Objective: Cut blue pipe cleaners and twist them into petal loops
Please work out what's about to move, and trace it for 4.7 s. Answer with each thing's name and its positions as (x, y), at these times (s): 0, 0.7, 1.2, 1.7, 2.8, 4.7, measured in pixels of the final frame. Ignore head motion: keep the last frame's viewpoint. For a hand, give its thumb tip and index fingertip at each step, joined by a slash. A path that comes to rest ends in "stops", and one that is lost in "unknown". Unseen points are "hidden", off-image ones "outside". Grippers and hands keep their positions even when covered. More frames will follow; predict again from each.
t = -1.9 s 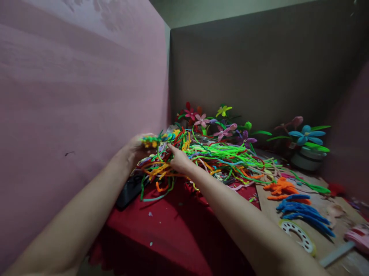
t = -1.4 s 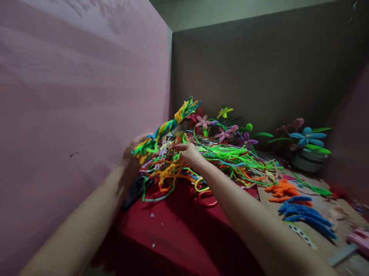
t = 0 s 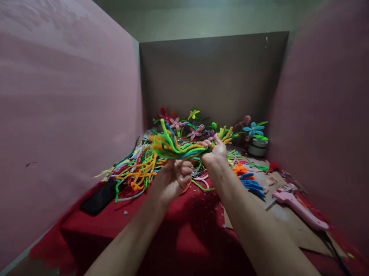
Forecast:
bundle of green and yellow pipe cleaners: (193, 150) (197, 160) (196, 161) (199, 162) (223, 174) (209, 183)
blue pipe cleaner: hidden hidden hidden hidden (196, 156) (176, 174)
left hand: (185, 161)/(186, 161) (193, 168)/(189, 177) (194, 164)/(189, 173) (195, 162)/(196, 171) (183, 158)/(179, 160) (152, 138)/(150, 141)
right hand: (216, 134)/(214, 141) (220, 134)/(217, 140) (200, 149)/(200, 150) (207, 152)/(207, 152) (223, 159)/(223, 155) (200, 173)/(200, 171)

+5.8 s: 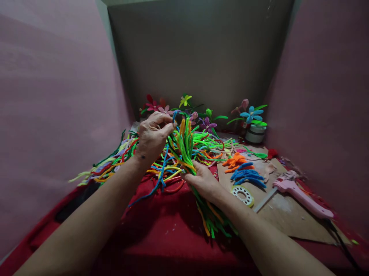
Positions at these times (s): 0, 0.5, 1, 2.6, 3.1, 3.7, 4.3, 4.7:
bundle of green and yellow pipe cleaners: (195, 175) (198, 180) (206, 175) (205, 160) (213, 170) (209, 175) (108, 136) (115, 158)
blue pipe cleaner: (180, 119) (141, 105) hidden (173, 172) stops
left hand: (174, 125)/(177, 126) (118, 81)/(120, 86) unknown
right hand: (182, 175)/(175, 163) (187, 177)/(184, 173) (198, 159)/(196, 159) (206, 150)/(208, 148) (224, 139)/(228, 151) (234, 137)/(236, 144) (214, 150)/(209, 151) (212, 152)/(207, 153)

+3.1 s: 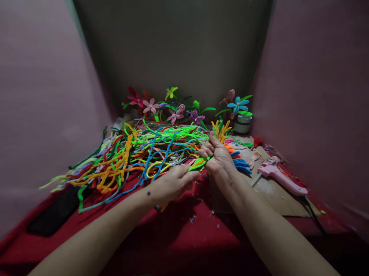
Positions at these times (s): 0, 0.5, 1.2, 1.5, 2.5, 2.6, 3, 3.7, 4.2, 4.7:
bundle of green and yellow pipe cleaners: (200, 163) (195, 168) (81, 134) (93, 159) stops
blue pipe cleaner: (147, 163) (147, 163) (147, 163) (147, 163) (140, 152) (144, 154) (158, 160) hidden hidden hidden
blue pipe cleaner: (167, 153) (167, 153) (167, 153) (167, 153) (167, 153) (167, 153) (170, 172) (183, 154) (190, 163) (195, 160)
left hand: (199, 173)/(195, 182) (193, 172)/(198, 186) (92, 140)/(89, 148) (141, 156)/(141, 159) (149, 155)/(149, 158) unknown
right hand: (210, 131)/(213, 143) (219, 128)/(221, 135) (201, 143)/(196, 144) (199, 144)/(194, 146) (188, 154)/(184, 156) (184, 157)/(180, 159) (172, 171)/(171, 168) (182, 150)/(177, 151) (202, 140)/(202, 139) (224, 127)/(224, 130)

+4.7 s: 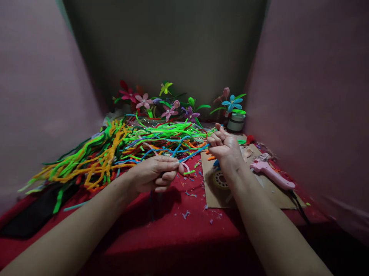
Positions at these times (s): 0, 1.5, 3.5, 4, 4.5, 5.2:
blue pipe cleaner: (190, 156) (180, 151) (181, 150) (182, 152) (187, 146) (199, 140)
scissors with red and yellow handles: hidden hidden (166, 147) (156, 147) (162, 153) (168, 159)
left hand: (179, 164)/(182, 172) (170, 158)/(167, 164) (173, 160)/(162, 157) (168, 162)/(156, 155) unknown
right hand: (219, 124)/(219, 126) (178, 148)/(181, 154) (177, 151)/(176, 154) (178, 154)/(177, 158) (183, 145)/(181, 150) (189, 140)/(188, 145)

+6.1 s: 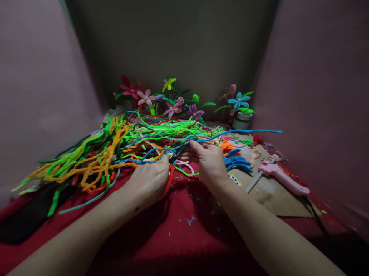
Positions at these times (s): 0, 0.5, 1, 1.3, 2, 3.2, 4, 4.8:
blue pipe cleaner: (202, 141) (202, 141) (205, 140) (212, 138) (229, 136) (182, 155) (178, 155) (180, 151)
scissors with red and yellow handles: (172, 162) (173, 160) (173, 160) (168, 157) (182, 177) (176, 180) stops
left hand: (161, 172)/(165, 165) (161, 173)/(167, 166) (160, 174)/(167, 166) (163, 166)/(166, 160) (178, 182)/(177, 177) (182, 161)/(178, 171) (181, 162)/(178, 167) (173, 172)/(169, 176)
right hand: (190, 142)/(190, 149) (190, 142)/(191, 149) (190, 142)/(191, 149) (194, 140)/(195, 144) (204, 132)/(208, 133) (189, 142)/(189, 147) (183, 146)/(185, 152) (190, 142)/(189, 147)

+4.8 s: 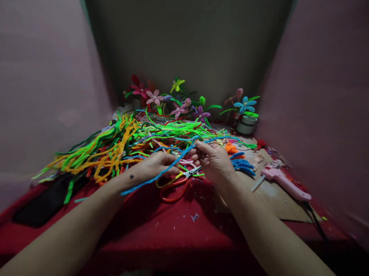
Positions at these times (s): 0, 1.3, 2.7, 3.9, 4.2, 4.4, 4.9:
blue pipe cleaner: (187, 150) (209, 139) (213, 138) (209, 140) stops
scissors with red and yellow handles: (182, 178) (180, 159) stops
left hand: (180, 170)/(175, 174) (168, 162)/(170, 164) (172, 167)/(173, 170) (168, 164)/(169, 166) (167, 167)/(171, 167) stops
right hand: (197, 142)/(196, 148) (207, 137)/(208, 143) (210, 134)/(210, 139) (205, 138)/(204, 142) (205, 138)/(204, 143) (205, 138)/(205, 143) (201, 140)/(201, 147)

